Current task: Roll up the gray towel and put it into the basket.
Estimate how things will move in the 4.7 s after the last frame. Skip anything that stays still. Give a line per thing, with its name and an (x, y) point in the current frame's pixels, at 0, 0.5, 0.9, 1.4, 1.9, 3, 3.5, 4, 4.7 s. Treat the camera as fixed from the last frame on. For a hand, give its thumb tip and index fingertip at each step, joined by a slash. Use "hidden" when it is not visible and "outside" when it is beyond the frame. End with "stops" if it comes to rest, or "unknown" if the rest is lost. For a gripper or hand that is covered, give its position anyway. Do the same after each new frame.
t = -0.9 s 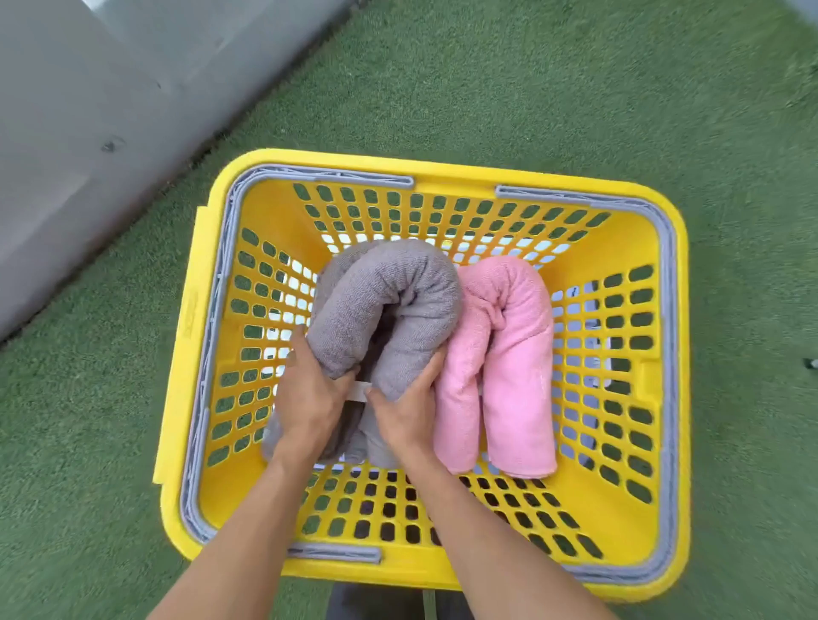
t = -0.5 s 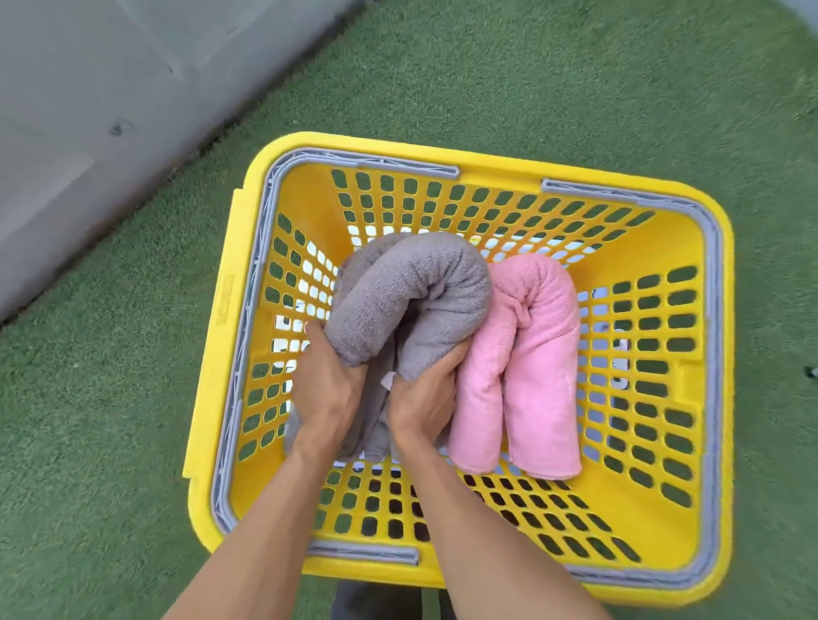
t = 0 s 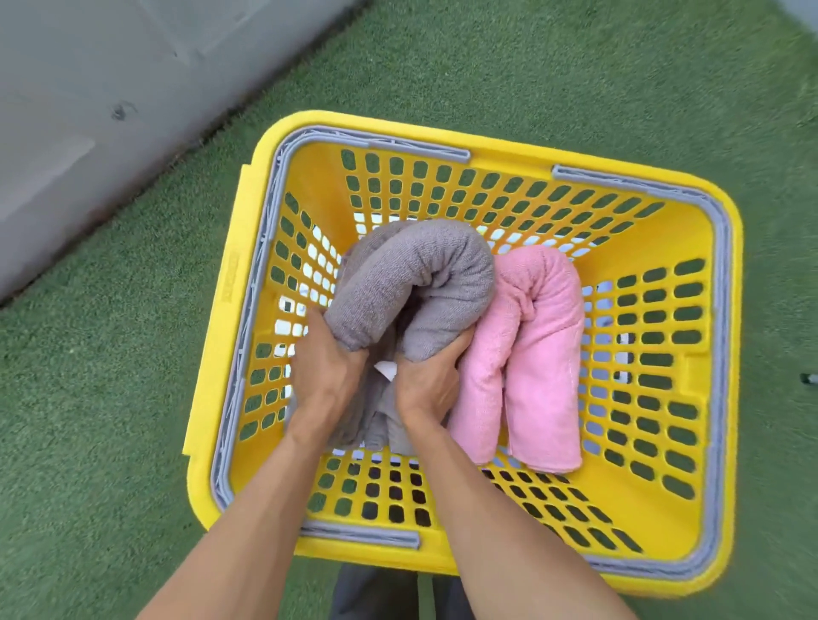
light gray rolled towel: (437, 291) (566, 301) (584, 323) stops
dark gray rolled towel: (360, 252) (360, 252) (360, 252) (400, 293) (398, 293) (400, 292) (413, 284) (415, 288) (492, 285)
left hand: (364, 346)/(331, 321) (493, 365)/(462, 346) (419, 336)/(397, 314) (363, 339)/(338, 317) (341, 339)/(323, 311) (350, 347)/(324, 323) (364, 359)/(326, 319) (349, 370)/(320, 325) (453, 367)/(418, 339)
right hand: (408, 344)/(474, 327) (553, 380)/(644, 338) (496, 366)/(517, 327) (395, 313)/(462, 293) (434, 316)/(456, 284) (370, 366)/(433, 347) (426, 378)/(474, 339) (425, 397)/(475, 337) (528, 369)/(551, 332)

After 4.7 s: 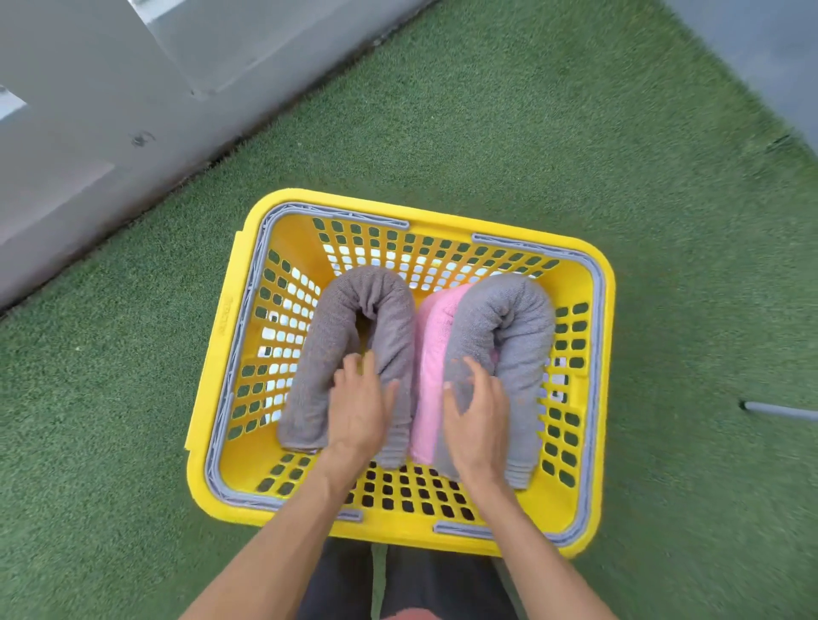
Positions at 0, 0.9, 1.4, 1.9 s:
light gray rolled towel: (514, 345) (465, 336) (383, 325) (380, 324)
left hand: (395, 379)/(370, 355) (398, 384)/(378, 346) (309, 369)/(286, 324) (319, 384)/(306, 333)
right hand: (449, 383)/(471, 355) (460, 414)/(502, 367) (374, 400)/(418, 352) (364, 399)/(406, 347)

